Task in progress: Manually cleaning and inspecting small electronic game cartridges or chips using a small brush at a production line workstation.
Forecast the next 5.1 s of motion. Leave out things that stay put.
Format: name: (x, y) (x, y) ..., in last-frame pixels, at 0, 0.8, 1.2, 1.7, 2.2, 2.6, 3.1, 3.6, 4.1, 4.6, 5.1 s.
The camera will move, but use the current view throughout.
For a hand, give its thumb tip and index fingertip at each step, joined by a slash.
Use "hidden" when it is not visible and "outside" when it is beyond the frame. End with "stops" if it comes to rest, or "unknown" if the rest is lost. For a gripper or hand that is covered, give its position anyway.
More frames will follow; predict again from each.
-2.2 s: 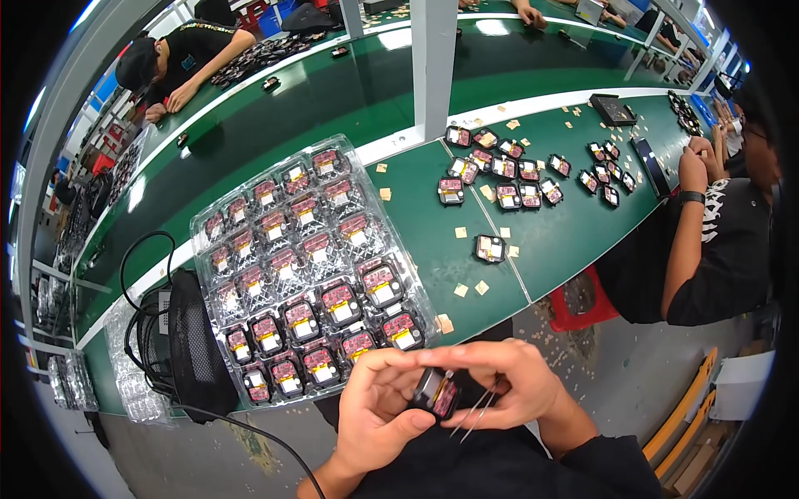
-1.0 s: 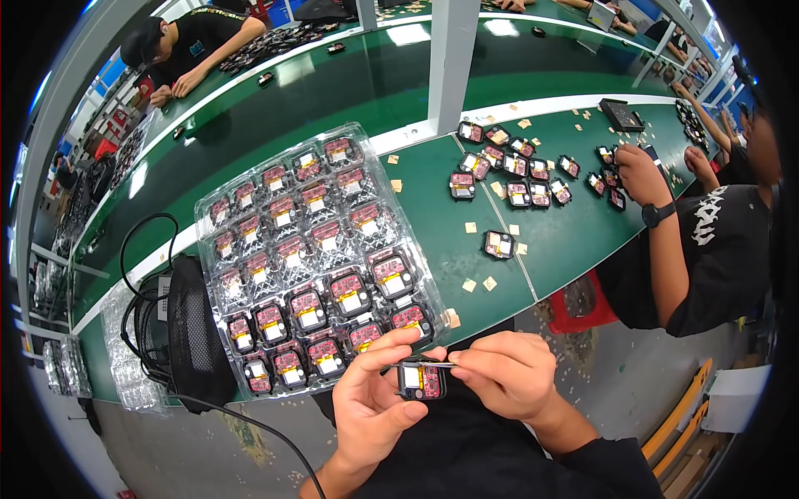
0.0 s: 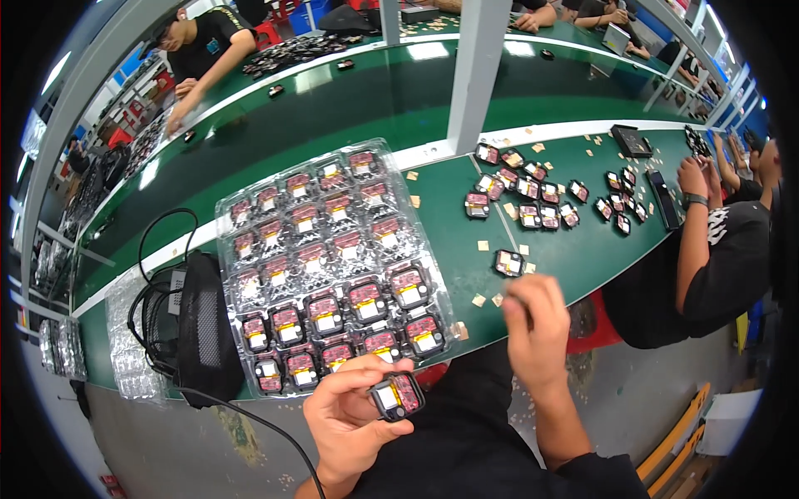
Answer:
metal tweezers: (512, 299) (521, 277) (526, 285) (496, 442) (448, 376) (433, 377) (436, 378) (430, 377) (489, 297) (486, 287) (484, 286)
black module with red circuit board: (397, 397) (246, 285) stops
black module with red circuit board and tan sticker: (508, 263) (509, 270) (514, 274) (448, 428) (416, 399) (419, 393) (419, 394) (416, 390) (285, 332) (285, 275) (282, 273)
left hand: (415, 429)/(372, 371) (271, 317)/(259, 304) (280, 316)/(260, 294) (438, 421)/(454, 390) (403, 417)/(408, 365) (414, 412)/(408, 360) (416, 416)/(408, 360) (415, 411)/(402, 355) (300, 349)/(259, 327) (296, 305)/(279, 285) (294, 308)/(280, 289)
right hand: (497, 307)/(509, 286) (504, 287)/(518, 268) (506, 290)/(521, 270) (459, 429)/(463, 419) (461, 395)/(451, 364) (454, 386)/(453, 376) (455, 386)/(452, 370) (459, 383)/(447, 369) (489, 305)/(491, 292) (489, 294)/(487, 283) (487, 294)/(487, 283)

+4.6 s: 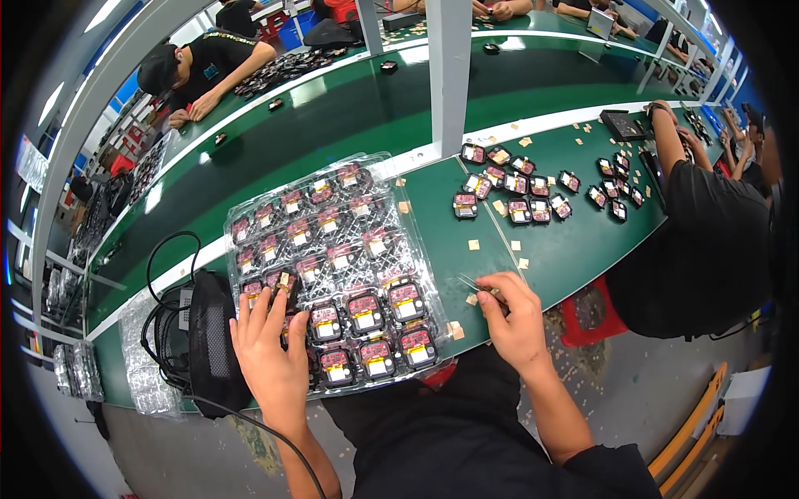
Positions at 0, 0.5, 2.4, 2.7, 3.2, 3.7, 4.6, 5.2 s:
metal tweezers: (479, 286) (478, 286) hidden hidden (472, 323) (474, 335) (497, 442) (489, 367)
black module with red circuit board: (519, 212) (519, 212) hidden hidden (472, 296) (475, 309) (447, 412) (423, 402)
black module with red circuit board: (539, 211) (539, 211) hidden hidden (501, 278) stops
black module with red circuit board: (516, 183) (516, 183) hidden (463, 247) stops
black module with red circuit board: (522, 165) (522, 165) hidden (472, 216) stops
black module with red circuit board: (464, 205) (464, 205) (464, 205) (441, 221) stops
black module with red circuit board: (477, 186) (477, 186) (477, 186) (453, 194) (447, 195) stops
left hand: (298, 314)/(280, 296) (296, 318)/(282, 300) outside outside (496, 483)/(517, 471) (472, 431)/(485, 419) (411, 404)/(448, 379) (415, 431)/(415, 368)
right hand: (483, 293)/(481, 282) (481, 293)/(481, 282) (490, 217)/(483, 188) (468, 259)/(458, 225) (468, 322)/(475, 296) (472, 336)/(474, 313) (462, 426)/(464, 414) (455, 417)/(469, 356)

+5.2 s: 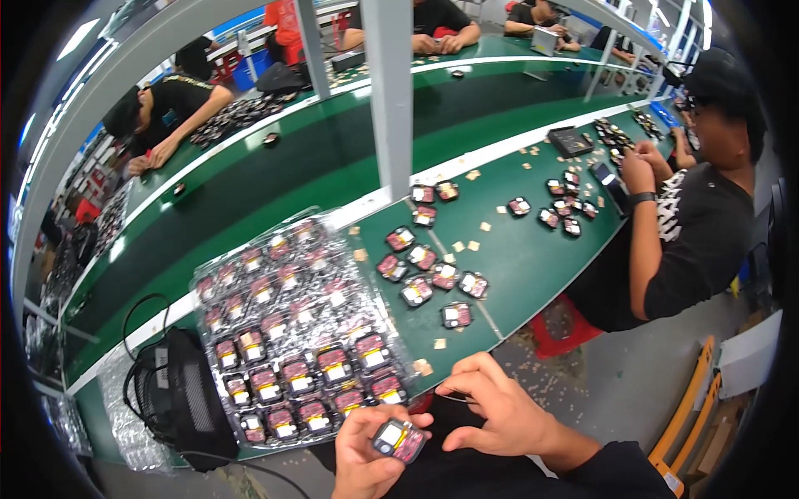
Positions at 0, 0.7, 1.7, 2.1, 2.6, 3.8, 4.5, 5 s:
metal tweezers: (457, 398) (415, 418) (414, 419) (411, 417) (455, 362) (462, 337) (426, 412) (409, 409)
black module with red circuit board: (398, 439) (397, 435) (392, 433) (393, 432) (334, 430) (279, 329) stops
black module with red circuit board: (456, 316) (456, 316) (456, 316) (456, 316) (456, 316) (451, 329) (392, 426) (392, 425)
left hand: (397, 465)/(387, 407) (422, 457)/(389, 409) (422, 453)/(384, 408) (422, 452)/(386, 406) (372, 452)/(317, 413) (311, 364)/(286, 336) (405, 453)/(382, 398) (405, 449)/(383, 396)
right hand: (433, 447)/(437, 391) (435, 420)/(433, 413) (431, 421)/(426, 411) (430, 419)/(425, 411) (455, 374)/(456, 356) (453, 342)/(460, 323) (418, 443)/(420, 404) (426, 413)/(419, 402)

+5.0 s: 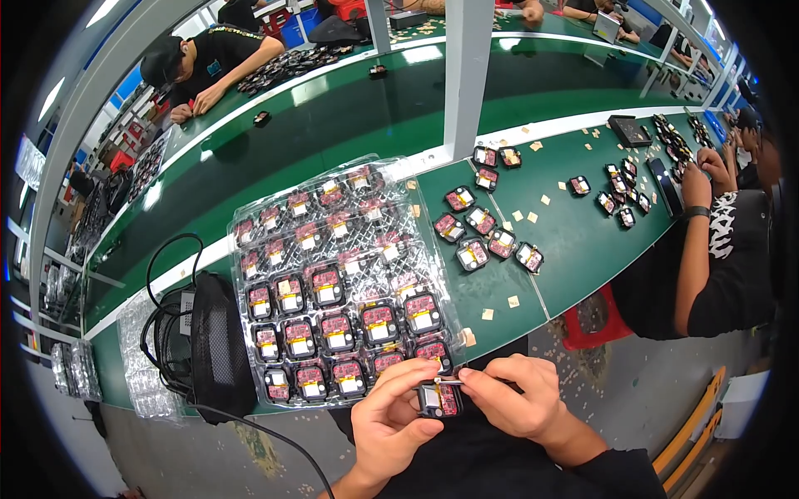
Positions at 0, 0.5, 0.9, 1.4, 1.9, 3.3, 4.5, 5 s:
metal tweezers: (451, 380) (452, 379) (454, 380) (500, 341) (526, 284) (547, 377) (494, 358) (497, 353)
black module with red circuit board: (439, 398) (439, 396) (442, 397) (429, 393) (362, 291) (367, 272) stops
black module with red circuit board: (529, 257) (529, 257) (529, 257) (529, 257) (529, 259) (515, 365) (507, 363) (508, 360)
left hand: (442, 425)/(428, 364) (444, 422)/(428, 362) (445, 422)/(429, 362) (436, 423)/(411, 363) (372, 310)/(353, 294) (519, 405)/(481, 342) (504, 402)/(469, 340) (509, 396)/(472, 337)
right hand: (466, 387)/(464, 374) (464, 386)/(462, 373) (465, 386)/(464, 374) (492, 341)/(496, 327) (516, 282)/(528, 268) (500, 400)/(514, 356) (505, 360)/(514, 347) (508, 356)/(515, 344)

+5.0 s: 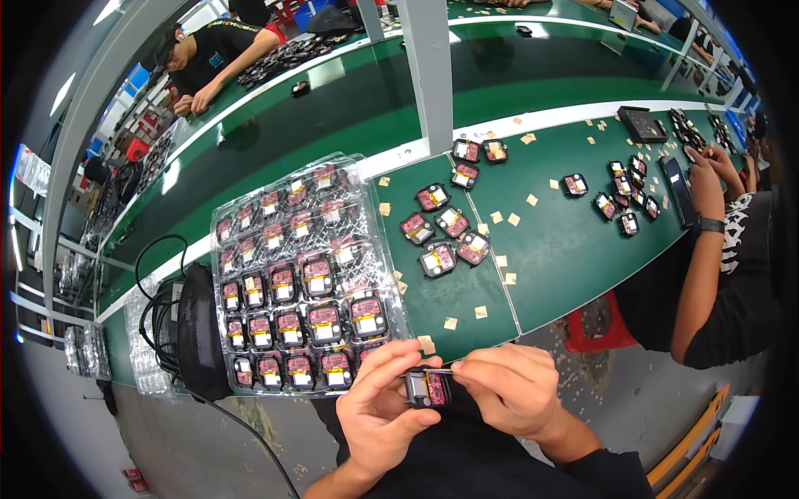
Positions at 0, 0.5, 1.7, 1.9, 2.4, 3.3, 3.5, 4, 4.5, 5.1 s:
metal tweezers: (442, 371) (440, 363) (489, 316) (482, 274) (475, 278) (471, 410) (444, 409) (416, 368) stops
black module with red circuit board: (427, 388) (423, 379) (399, 374) (374, 344) (356, 264) (355, 272) stops
black module with red circuit board: (472, 248) (472, 248) (472, 248) (474, 248) (475, 264) (432, 380) (404, 393) (399, 387) (395, 387) (389, 386)
left hand: (442, 419)/(411, 351) (433, 408)/(407, 341) (424, 409)/(383, 349) (407, 373)/(359, 332) (377, 297)/(359, 275) (426, 410)/(407, 328) (406, 424)/(412, 341) (418, 415)/(389, 354) (417, 414)/(387, 353) (411, 413)/(384, 351)
right hand: (457, 374)/(460, 365) (460, 367)/(460, 360) (471, 322)/(479, 304) (471, 291)/(481, 267) (466, 290)/(479, 272) (434, 411)/(456, 368) (423, 429)/(433, 380) (430, 373)/(431, 361) (430, 375)/(429, 364) (422, 372)/(422, 362)

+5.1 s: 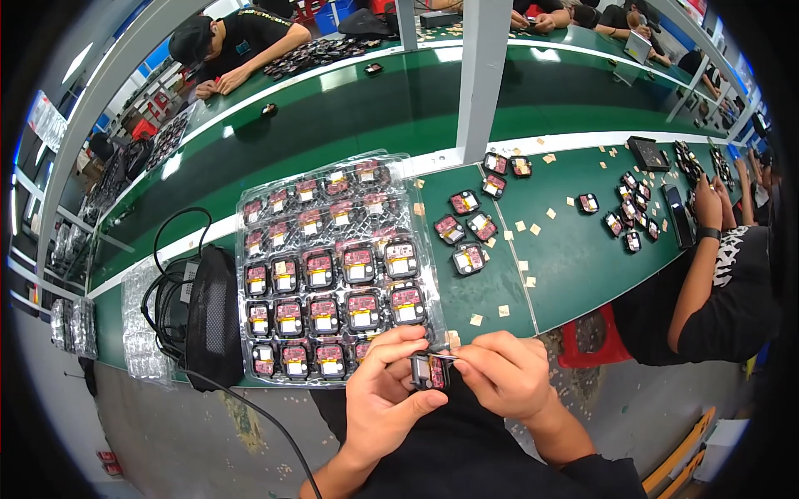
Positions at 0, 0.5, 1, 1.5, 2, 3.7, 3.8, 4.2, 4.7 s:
metal tweezers: (446, 357) (432, 361) (418, 361) (401, 363) (501, 280) (483, 277) (484, 279) (478, 276) (475, 277)
black module with red circuit board: (431, 372) (410, 376) (391, 378) (371, 378) (303, 335) (270, 243) stops
left hand: (448, 399)/(423, 339) (431, 403)/(401, 340) (420, 401)/(391, 344) (402, 398)/(375, 347) (343, 351)/(308, 314) (295, 286)/(276, 246) (296, 286)/(277, 246) (303, 284)/(284, 243) (316, 277)/(283, 239)
right hand: (456, 362)/(458, 351) (443, 366)/(447, 355) (430, 367)/(434, 356) (413, 370)/(415, 358) (491, 281)/(498, 259) (473, 280)/(485, 246) (474, 280)/(483, 247) stops

